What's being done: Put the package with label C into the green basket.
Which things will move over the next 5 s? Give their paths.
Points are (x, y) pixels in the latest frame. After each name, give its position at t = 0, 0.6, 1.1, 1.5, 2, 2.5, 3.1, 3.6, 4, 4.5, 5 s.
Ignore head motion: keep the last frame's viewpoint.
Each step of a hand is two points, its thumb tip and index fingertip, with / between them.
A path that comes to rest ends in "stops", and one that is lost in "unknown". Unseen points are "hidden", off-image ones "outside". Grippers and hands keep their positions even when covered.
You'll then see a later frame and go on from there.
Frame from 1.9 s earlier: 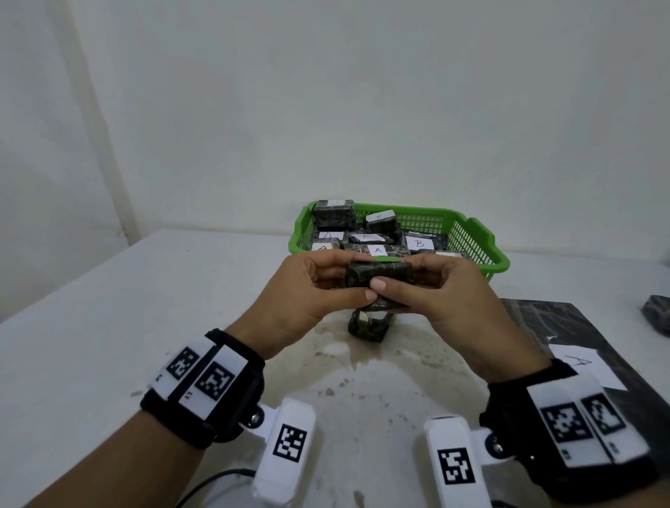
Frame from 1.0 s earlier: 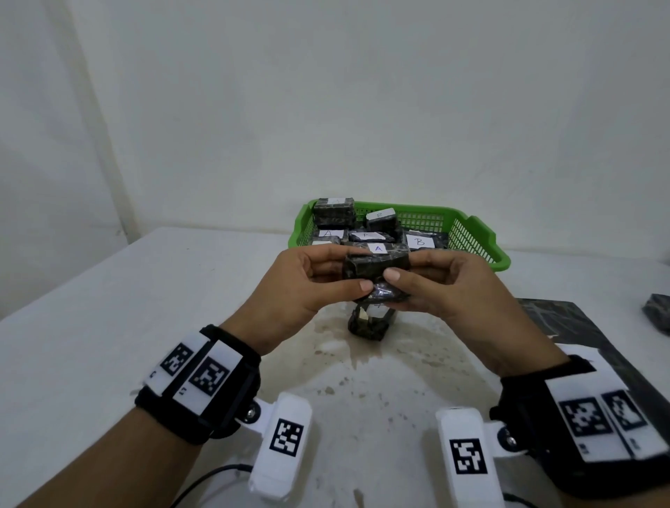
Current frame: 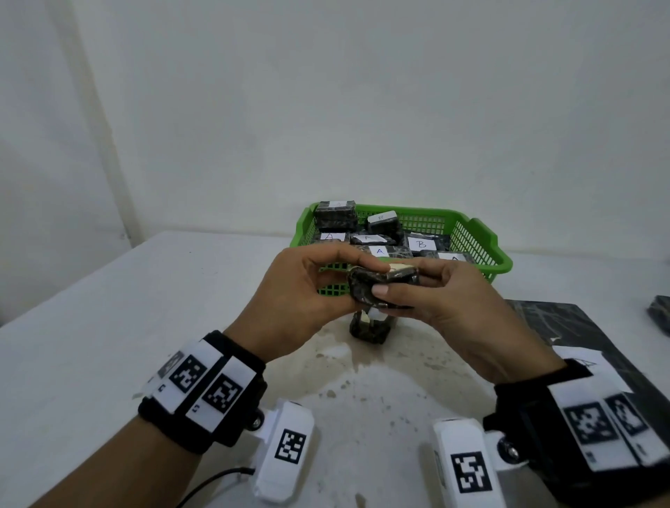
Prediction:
small dark package with cream label C: (381, 286) (380, 285) (380, 269) (379, 273) (377, 267) (374, 264) (373, 269) (372, 276) (371, 277) (374, 267) (386, 275)
left hand: (370, 304)/(380, 271) (368, 298)/(378, 269) (368, 302)/(374, 234) (367, 298)/(376, 249) (368, 295)/(377, 245) (363, 291)/(372, 242) (363, 287)/(362, 252) (370, 291)/(371, 255) (371, 290)/(371, 257) (368, 275)/(368, 240) (376, 304)/(378, 251)
right hand: (383, 294)/(379, 271) (381, 292)/(378, 265) (386, 293)/(391, 245) (391, 273)/(380, 261) (389, 273)/(381, 261) (383, 266)/(385, 253) (388, 258)/(371, 258) (383, 278)/(374, 265) (381, 282)/(368, 267) (375, 305)/(381, 237) (387, 270)/(373, 264)

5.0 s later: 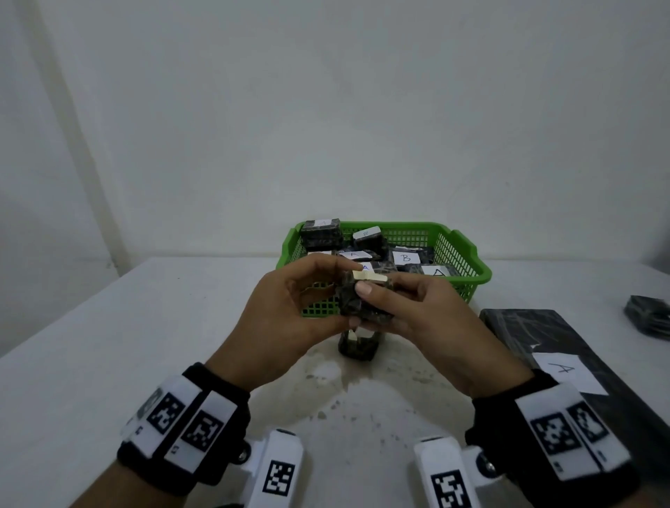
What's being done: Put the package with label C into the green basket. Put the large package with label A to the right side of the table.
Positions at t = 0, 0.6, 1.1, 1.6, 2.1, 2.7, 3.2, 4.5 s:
small dark package with cream label C: (366, 295) (357, 295) (366, 302) (364, 291) (376, 245) (340, 268) (344, 269) (353, 268)
large black wrapped package with label A: (567, 373) (567, 373) (567, 373) (567, 373) (567, 373) (567, 373) (567, 373) (535, 382)
left hand: (358, 324)/(356, 273) (349, 313)/(346, 287) (334, 307)/(351, 262) (343, 285)/(342, 264) (307, 236)/(299, 231) (292, 254)/(293, 261) (291, 254)/(290, 263) (519, 381)/(517, 282)
right hand: (366, 291)/(355, 284) (358, 317)/(360, 275) (377, 302)/(366, 274) (369, 293)/(370, 278) (375, 244)/(382, 246) (347, 268)/(367, 275) (343, 267)/(374, 278) (549, 350)/(604, 313)

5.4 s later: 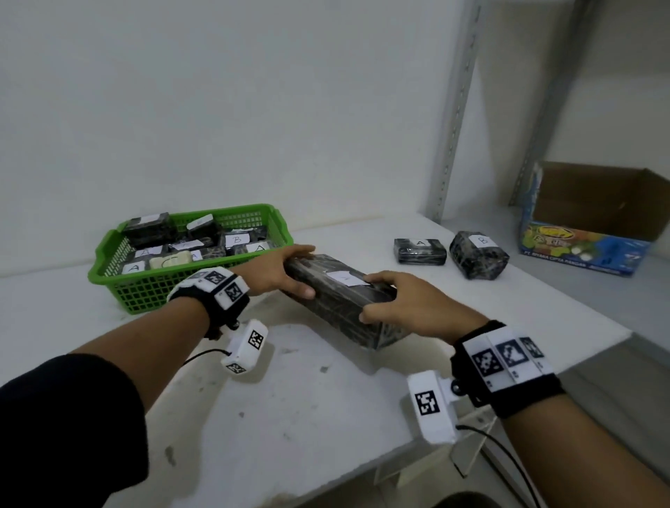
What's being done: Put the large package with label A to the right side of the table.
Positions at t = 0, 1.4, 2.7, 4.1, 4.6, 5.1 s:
large black wrapped package with label A: (344, 295) (132, 267) (146, 280) (144, 283) (147, 284) (131, 278)
left hand: (316, 295)/(318, 250) (60, 276)/(70, 260) (74, 292)/(80, 274) (48, 279)/(77, 280) (50, 281)/(72, 275) (45, 291)/(29, 269)
right hand: (362, 316)/(362, 283) (148, 267)/(164, 245) (167, 286)/(183, 251) (154, 290)/(166, 257) (156, 272)/(171, 252) (174, 236)/(162, 250)

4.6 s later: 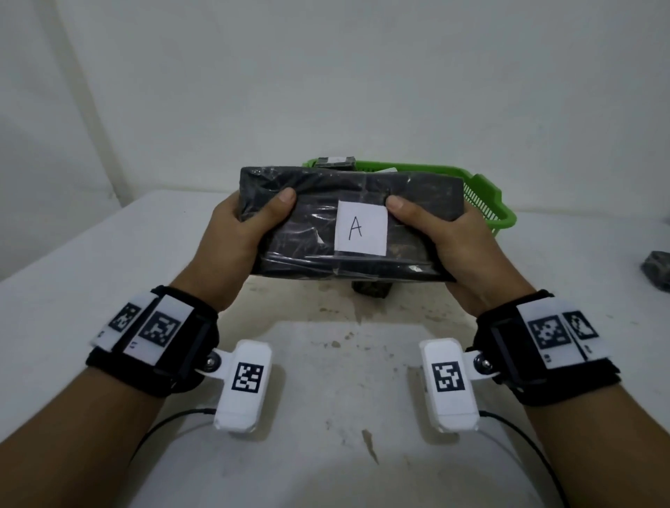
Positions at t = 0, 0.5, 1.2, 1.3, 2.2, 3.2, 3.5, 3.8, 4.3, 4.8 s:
large black wrapped package with label A: (351, 224) (343, 211) (348, 195) (352, 196) (365, 221) (368, 236) (352, 225) (358, 227) (356, 229) (344, 196)
left hand: (287, 190)/(295, 192) (287, 198)/(269, 172) (273, 182)/(300, 178) (275, 182)/(302, 176) (311, 219)/(319, 207) (315, 202)/(326, 203) (295, 190)/(308, 196) (304, 202)/(319, 196) (304, 204)/(316, 193) (287, 181)/(282, 167)
right hand: (391, 208)/(395, 191) (442, 162)/(398, 183) (419, 186)/(392, 193) (427, 184)/(398, 186) (412, 224)/(415, 195) (412, 195)/(404, 208) (390, 237)/(392, 205) (409, 202)/(400, 193) (400, 212)/(399, 191) (453, 155)/(404, 174)

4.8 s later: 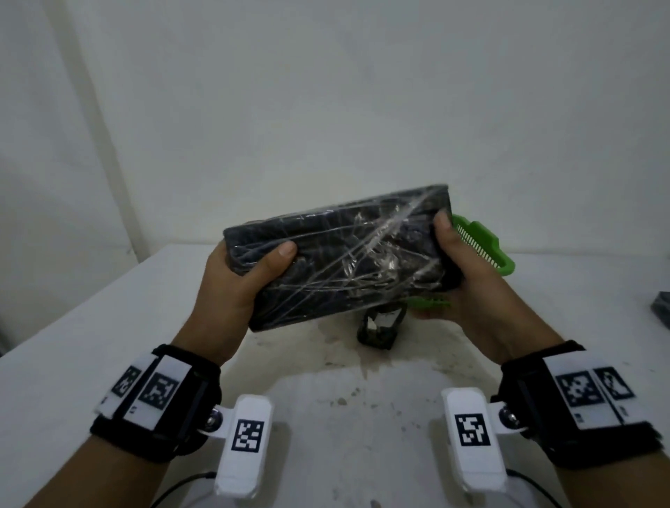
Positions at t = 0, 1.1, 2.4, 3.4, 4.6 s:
large black wrapped package with label A: (343, 257) (359, 266) (355, 232) (372, 247) (373, 252)
left hand: (290, 246)/(286, 231) (296, 253)/(310, 243) (271, 217)/(303, 207) (368, 272)/(351, 212) (362, 268)/(373, 224)
right hand: (440, 221)/(399, 233) (426, 253)/(400, 246) (431, 222)/(443, 203) (384, 269)/(399, 203) (390, 258)/(399, 211)

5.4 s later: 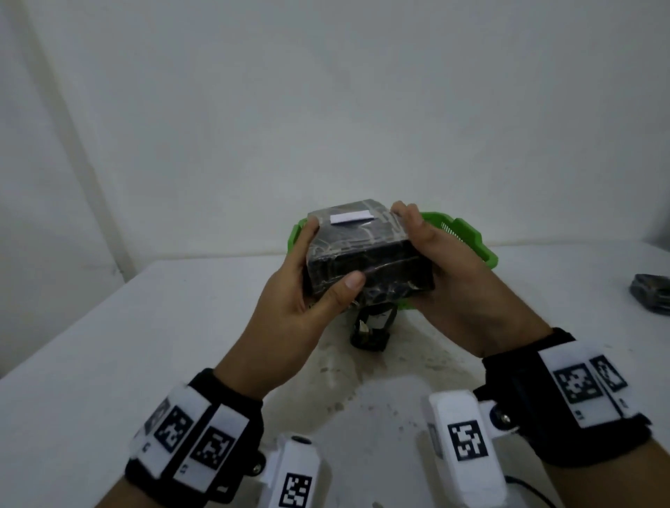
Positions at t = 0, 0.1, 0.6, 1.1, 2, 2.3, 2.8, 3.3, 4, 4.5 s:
large black wrapped package with label A: (363, 250) (367, 253) (371, 246) (383, 218) (376, 210) (394, 203) (406, 194) (389, 225) (389, 227) (385, 231)
left hand: (355, 275)/(330, 219) (362, 278)/(328, 219) (353, 240)/(357, 232) (378, 248)/(357, 199) (323, 179)/(384, 203) (351, 206)/(365, 185) (356, 224)/(374, 204) (378, 237)/(378, 207) (396, 257)/(376, 205) (382, 251)/(372, 209)
right hand: (399, 212)/(363, 220) (410, 214)/(372, 231) (397, 247)/(389, 211) (407, 228)/(409, 201) (469, 169)/(398, 211) (499, 162)/(402, 206) (463, 215)/(423, 207) (402, 236)/(393, 208) (396, 239)/(404, 195) (403, 249)/(392, 203)

